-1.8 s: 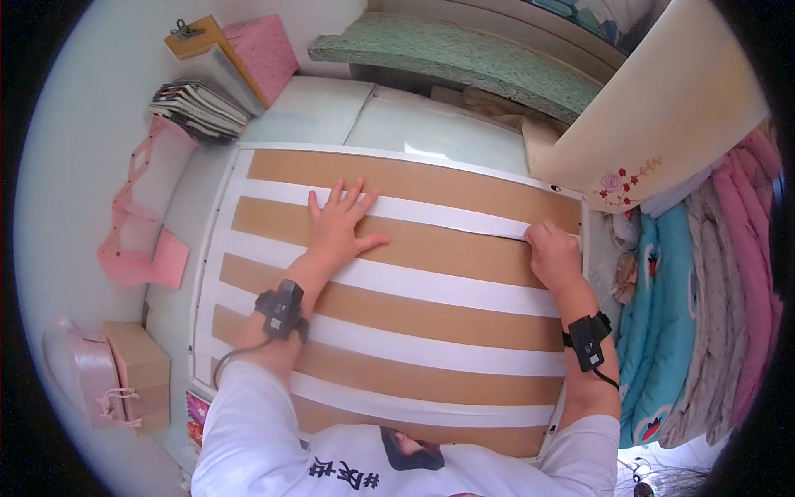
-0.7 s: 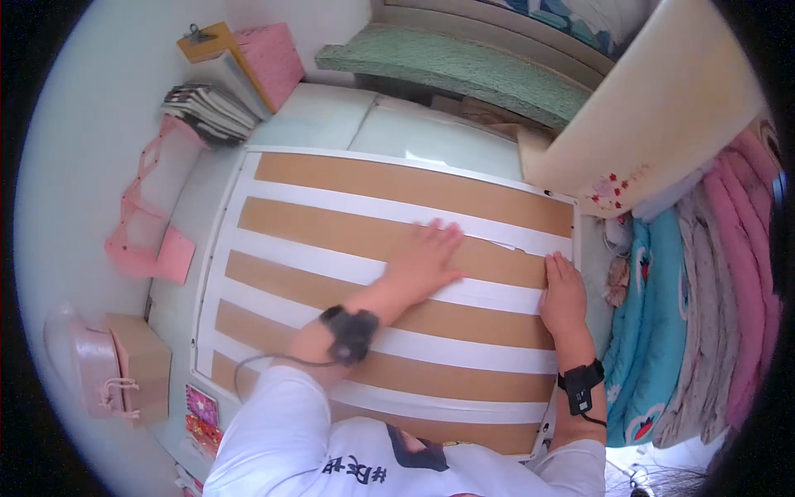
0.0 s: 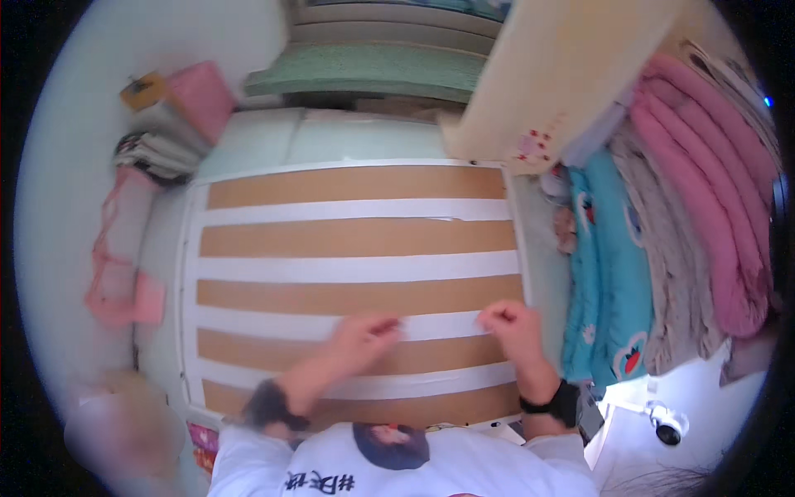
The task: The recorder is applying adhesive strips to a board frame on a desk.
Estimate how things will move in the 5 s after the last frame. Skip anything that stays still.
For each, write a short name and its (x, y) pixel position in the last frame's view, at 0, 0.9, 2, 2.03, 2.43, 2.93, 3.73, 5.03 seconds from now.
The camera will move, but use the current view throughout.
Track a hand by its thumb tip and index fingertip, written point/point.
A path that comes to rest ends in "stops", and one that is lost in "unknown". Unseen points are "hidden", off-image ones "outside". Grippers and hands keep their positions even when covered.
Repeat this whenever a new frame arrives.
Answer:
left hand: (395, 335)/(397, 316) (385, 359)/(387, 361) (331, 326)/(336, 320) (328, 325)/(334, 320) (310, 327)/(312, 317) (308, 335)/(311, 325) (279, 277)/(272, 256) (412, 246)/(425, 228)
right hand: (487, 316)/(490, 315) (445, 346)/(448, 336) (480, 302)/(487, 298) (481, 303)/(489, 299) (498, 295)/(504, 290) (512, 296)/(517, 292) (527, 228)/(527, 224) (520, 246)/(539, 233)

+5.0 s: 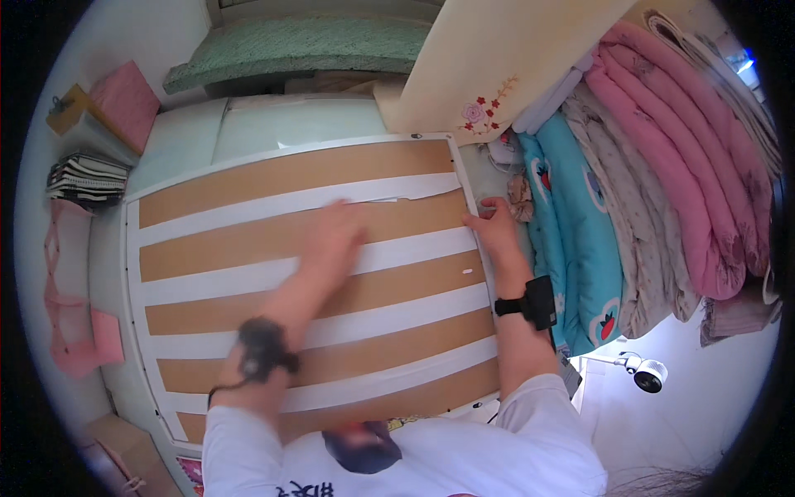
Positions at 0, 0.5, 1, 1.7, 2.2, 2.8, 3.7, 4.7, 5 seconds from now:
white adhesive strip: (301, 199) (309, 198) (313, 196) (322, 197) (311, 195) stops
left hand: (354, 236)/(366, 214) (447, 193)/(448, 183) (445, 193)/(449, 181) (443, 201)/(458, 198) (435, 217)/(457, 201) (394, 220)/(398, 193) (436, 223)/(455, 202) (442, 227)/(454, 203) (438, 272)/(457, 246)
right hand: (469, 219)/(489, 203) (464, 219)/(477, 211) (463, 218)/(473, 215) (465, 218)/(473, 218) (465, 227)/(467, 219) (471, 227)/(477, 210) (468, 236)/(468, 213) (483, 224)/(481, 213) (494, 276)/(491, 264)

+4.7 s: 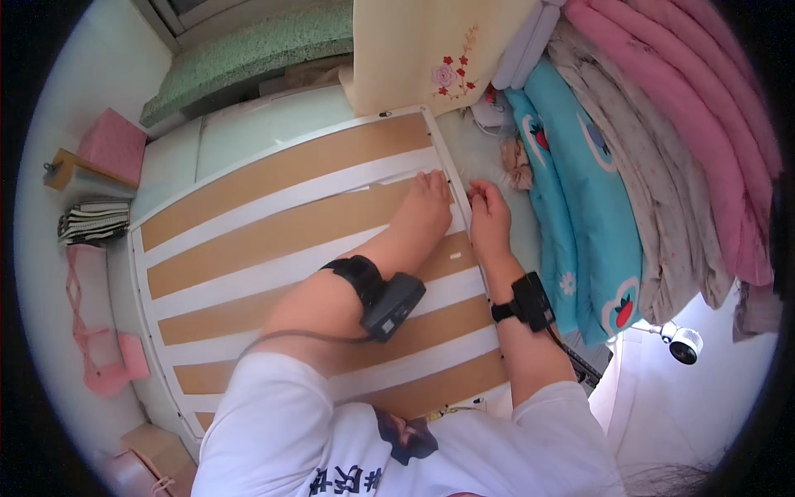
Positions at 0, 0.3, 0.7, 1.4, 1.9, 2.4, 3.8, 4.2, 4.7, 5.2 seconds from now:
left hand: (429, 207)/(441, 179) (427, 256)/(444, 226) (449, 276)/(462, 243) (437, 306)/(452, 275) (468, 342)/(483, 307) (464, 332)/(478, 305) (405, 339)/(402, 306) (408, 399)/(405, 361) (397, 411)/(411, 383) (400, 408)/(415, 382)
right hand: (477, 197)/(475, 185) (496, 254)/(491, 241) (486, 281)/(490, 265) (505, 280)/(500, 269) (502, 321)/(500, 306) (500, 320)/(499, 306) (506, 305)/(505, 286) (534, 348)/(528, 330) (513, 360)/(507, 350) (457, 224)/(470, 198)

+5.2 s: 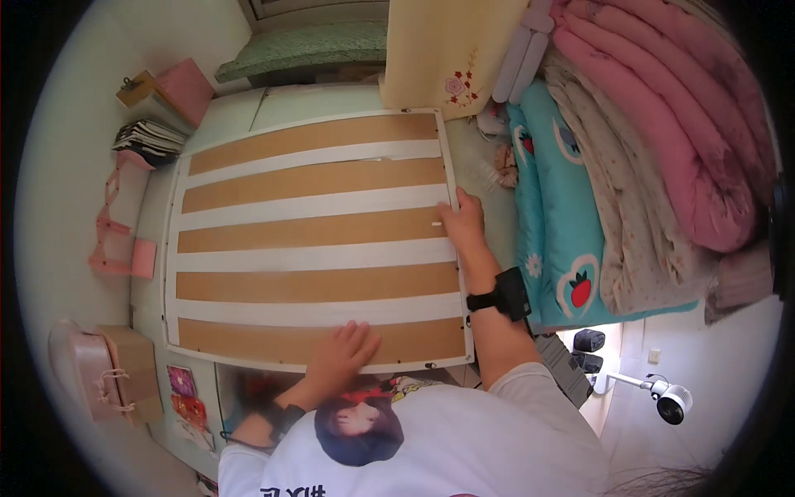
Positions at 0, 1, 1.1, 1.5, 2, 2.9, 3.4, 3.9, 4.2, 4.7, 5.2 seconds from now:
white-framed brown board: (313, 230) (316, 235) (316, 235) (314, 237) (321, 237) (304, 237) (300, 237) (304, 230) (304, 230) (300, 211) (302, 215)
left hand: (359, 360)/(378, 336) (361, 365)/(376, 339) (361, 365)/(376, 339) (303, 346)/(291, 308) (188, 251)/(180, 248) (175, 254)/(174, 250) (165, 293)/(169, 288) (172, 290)/(173, 285) (170, 245)/(169, 237) (189, 167)/(190, 157) (193, 167)/(192, 155)
right hand: (448, 207)/(464, 190) (449, 212)/(447, 196) (449, 211)/(447, 196) (449, 204)/(449, 192) (453, 164)/(457, 157) (468, 165)/(477, 158) (487, 222)/(492, 208) (477, 223)/(479, 208) (480, 234)/(483, 217) (446, 226)/(463, 227) (465, 244)/(480, 225)

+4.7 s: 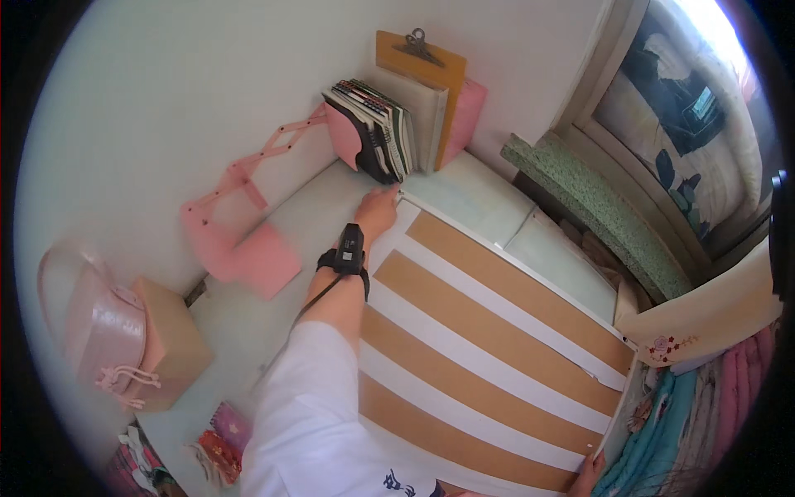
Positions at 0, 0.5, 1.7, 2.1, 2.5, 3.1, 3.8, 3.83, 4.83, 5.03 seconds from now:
white-framed brown board: (478, 348) (476, 351) (462, 392) (475, 406) (485, 393) (509, 424) (473, 424) (474, 425) (482, 496) outside
left hand: (390, 200)/(396, 188) (394, 204)/(399, 188) (243, 368)/(242, 356) (249, 370)/(245, 350) (323, 450)/(315, 435) (321, 434)/(337, 426) (314, 434)/(325, 413) (316, 436)/(325, 414) (300, 482)/(306, 436) (253, 496)/(256, 405)
right hand: (591, 449)/(591, 447) (584, 459)/(597, 447) outside/(563, 486) outside/(559, 494) outside outside outside outside outside unknown

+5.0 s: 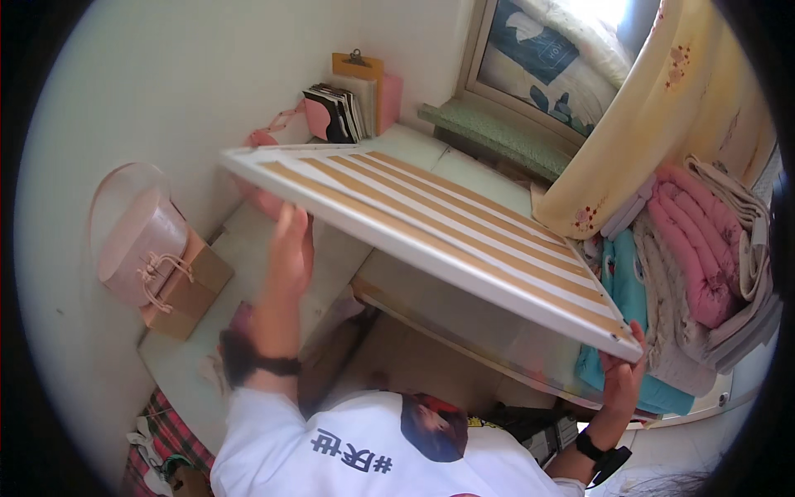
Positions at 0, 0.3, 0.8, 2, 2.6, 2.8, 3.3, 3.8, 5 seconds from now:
white-framed brown board: (453, 224) (459, 182) (473, 149) (505, 126) (511, 144) (520, 138) (515, 130) stops
left hand: (296, 207)/(300, 178) (275, 128)/(303, 123) (278, 96)/(274, 80) (379, 238)/(376, 226) (364, 268)/(356, 248) stops
right hand: (629, 359)/(634, 322) (664, 286)/(664, 272) (704, 217)/(697, 225) (689, 146)/(679, 143) (686, 138)/(685, 151) (689, 139)/(686, 151) (688, 148)/(686, 155) (689, 151)/(683, 155) (688, 157)/(682, 157)

